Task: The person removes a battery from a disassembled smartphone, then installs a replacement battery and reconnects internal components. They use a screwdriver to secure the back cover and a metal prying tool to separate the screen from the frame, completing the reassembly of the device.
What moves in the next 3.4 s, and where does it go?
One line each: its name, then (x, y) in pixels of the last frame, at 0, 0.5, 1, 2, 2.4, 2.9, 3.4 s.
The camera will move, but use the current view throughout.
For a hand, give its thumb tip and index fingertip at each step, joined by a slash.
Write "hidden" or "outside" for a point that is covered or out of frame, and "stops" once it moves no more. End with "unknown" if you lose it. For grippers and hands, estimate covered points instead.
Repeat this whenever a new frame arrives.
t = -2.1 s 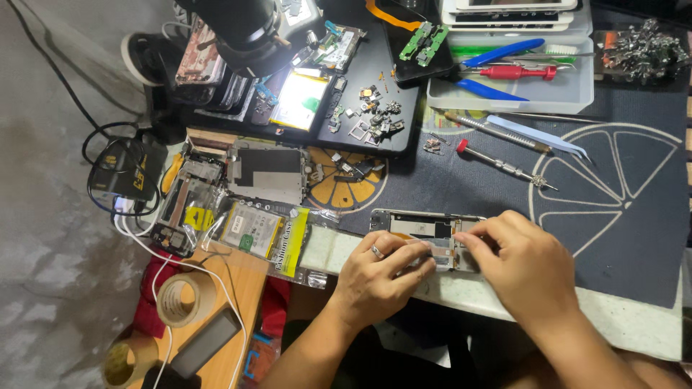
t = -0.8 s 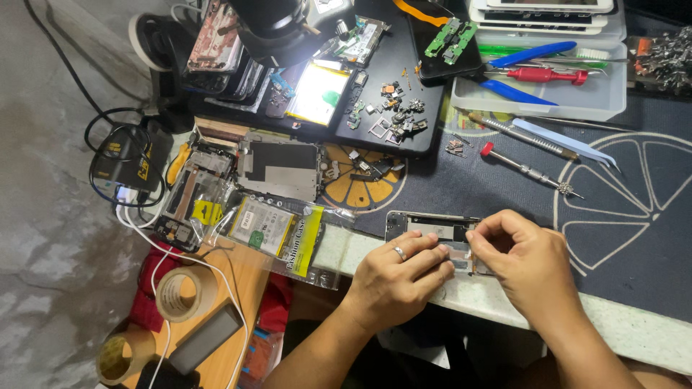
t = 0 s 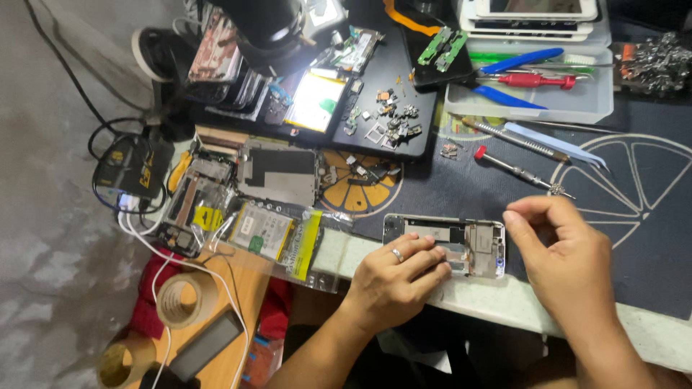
left hand: (436, 274)/(447, 261) (437, 272)/(448, 261) (435, 273)/(448, 261) (458, 242)/(452, 235) (456, 241)/(454, 235) (449, 243)/(454, 239) (450, 238)/(446, 233)
right hand: (499, 219)/(507, 212) (457, 232)/(466, 239) (456, 228)/(458, 233) (463, 225)/(459, 229) (462, 225)/(460, 227) stops

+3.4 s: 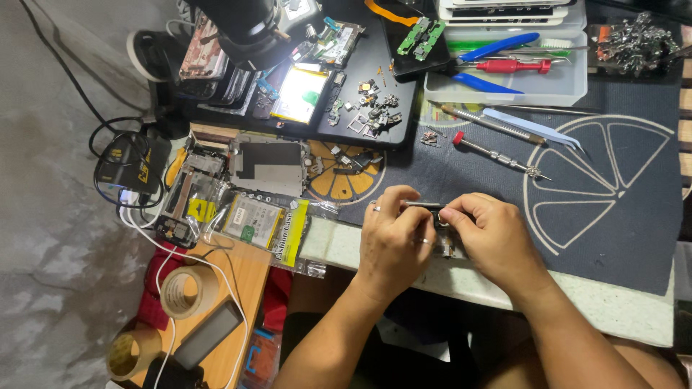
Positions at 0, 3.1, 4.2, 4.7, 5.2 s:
left hand: (431, 223)/(427, 218) (432, 230)/(428, 218) (431, 220)/(424, 211) (430, 227)/(432, 213) (411, 208)/(410, 200)
right hand: (445, 213)/(447, 213) (613, 282)/(627, 265) (447, 217)/(442, 207) (450, 217)/(449, 206) (450, 215)/(449, 203)

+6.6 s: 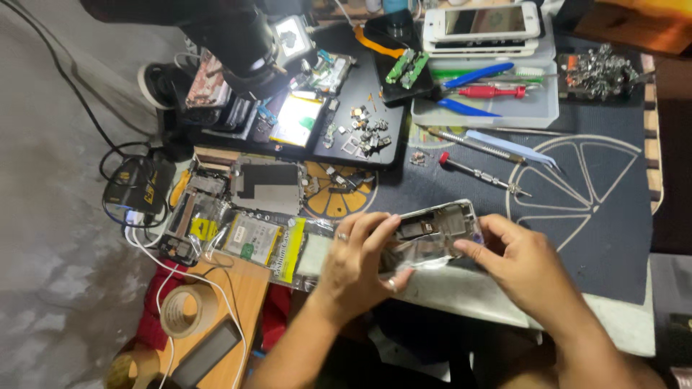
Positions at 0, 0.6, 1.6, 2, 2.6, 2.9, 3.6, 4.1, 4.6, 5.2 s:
white smartphone with open back: (424, 236) (446, 235) (428, 228) (426, 221) (468, 266) (458, 242) (465, 221) (441, 247) (428, 256) (438, 259)
silver pen-shaped metal prying tool: (479, 148) (479, 148) (479, 148) (479, 148) (479, 148) (479, 148) (479, 148) (479, 148) (479, 148) (496, 151)
left hand: (410, 266)/(396, 216) (404, 234)/(433, 231) (397, 230)/(423, 215) (399, 234)/(418, 213) (403, 239)/(395, 202) (392, 222)/(402, 207) (395, 227)/(406, 200) (378, 236)/(376, 223) (417, 176)/(418, 167) (460, 151)/(454, 152)
right hand: (463, 244)/(469, 234) (474, 206)/(483, 182) (435, 242)/(429, 219) (428, 244)/(427, 217) (481, 255)/(449, 231) (509, 200)/(460, 207) (497, 219)/(489, 200) (456, 255)/(466, 241) (443, 291)/(449, 268) (452, 284)/(460, 267)

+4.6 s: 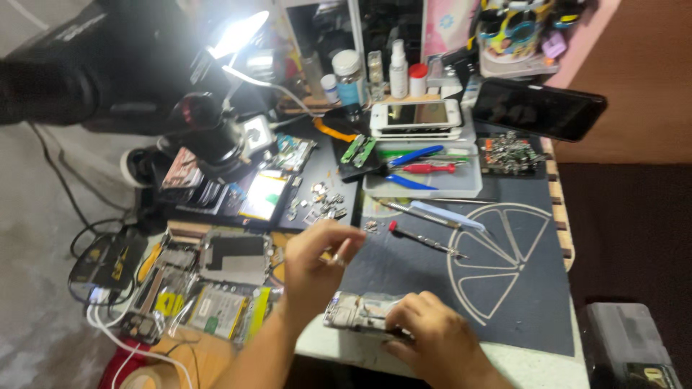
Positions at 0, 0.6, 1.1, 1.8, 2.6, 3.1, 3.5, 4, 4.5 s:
white smartphone with open back: (374, 314) (383, 316) (391, 301) (383, 281) (393, 281) (400, 281) stops
silver pen-shaped metal prying tool: (419, 216) (429, 215) (370, 202) (287, 279) (296, 270) (298, 266) stops
left hand: (356, 242)/(355, 235) (400, 216)/(396, 217) (366, 206)/(364, 202) (325, 273)/(308, 266) (332, 256)/(327, 255) (332, 258)/(326, 262) stops
right hand: (390, 348)/(393, 325) (396, 340)/(402, 323) (406, 298)/(409, 284) (402, 281)/(397, 262) (402, 291)/(408, 260) (437, 270)/(426, 254) (449, 262)/(434, 248) (449, 257)/(437, 247) (421, 285)/(423, 256)

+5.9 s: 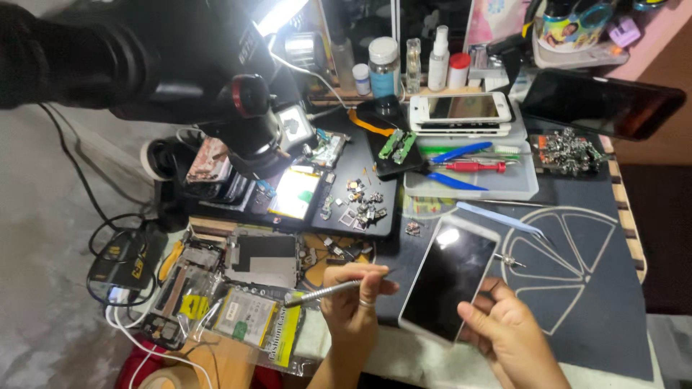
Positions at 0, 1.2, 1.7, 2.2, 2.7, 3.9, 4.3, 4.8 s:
white smartphone with open back: (449, 279) (429, 306) (428, 304) (429, 305) (428, 306) (423, 301) (423, 294) (432, 292)
silver pen-shaped metal prying tool: (337, 289) (332, 273) (333, 271) (335, 269) (336, 270) (331, 268) (329, 262) (325, 268)
left hand: (371, 276)/(366, 271) (356, 266)/(365, 261) (359, 263)/(366, 264) (359, 261)/(366, 263) (359, 262)/(366, 265) (352, 258)/(361, 261) (346, 254)/(358, 257) (352, 258)/(353, 255)
right hand: (467, 304)/(470, 285) (451, 322)/(444, 305) (452, 321)/(447, 306) (450, 319)/(444, 304) (449, 319)/(442, 302) (444, 316)/(442, 301) (443, 310)/(437, 291) (455, 299)/(444, 284)

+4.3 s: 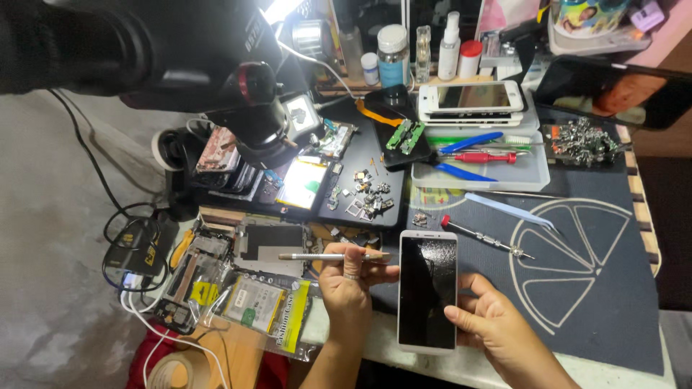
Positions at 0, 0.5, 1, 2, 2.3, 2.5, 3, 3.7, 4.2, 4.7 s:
white smartphone with open back: (427, 291) (436, 288) (460, 289) (440, 286) (437, 281) (434, 282) (456, 277) stops
silver pen-shaped metal prying tool: (333, 257) (328, 263) (342, 285) (321, 290) (323, 291) (325, 292) (333, 288) (370, 287) (378, 284) (382, 282)
left hand: (349, 249)/(361, 252) (355, 254)/(357, 251) (378, 269)/(367, 260) (352, 266)/(338, 262) (359, 269)/(343, 263) (361, 269)/(346, 263) (377, 272)/(356, 261) (407, 269)/(390, 262) (409, 266)/(401, 260) (413, 264)/(405, 259)
right hand: (447, 307)/(441, 288) (458, 296)/(449, 281) (472, 291)/(476, 267) (439, 327)/(430, 321) (433, 320)/(425, 315) (437, 315)/(431, 312) (467, 276)/(472, 261) (471, 268)/(468, 254) (453, 276)/(465, 255) (453, 277)/(464, 256)

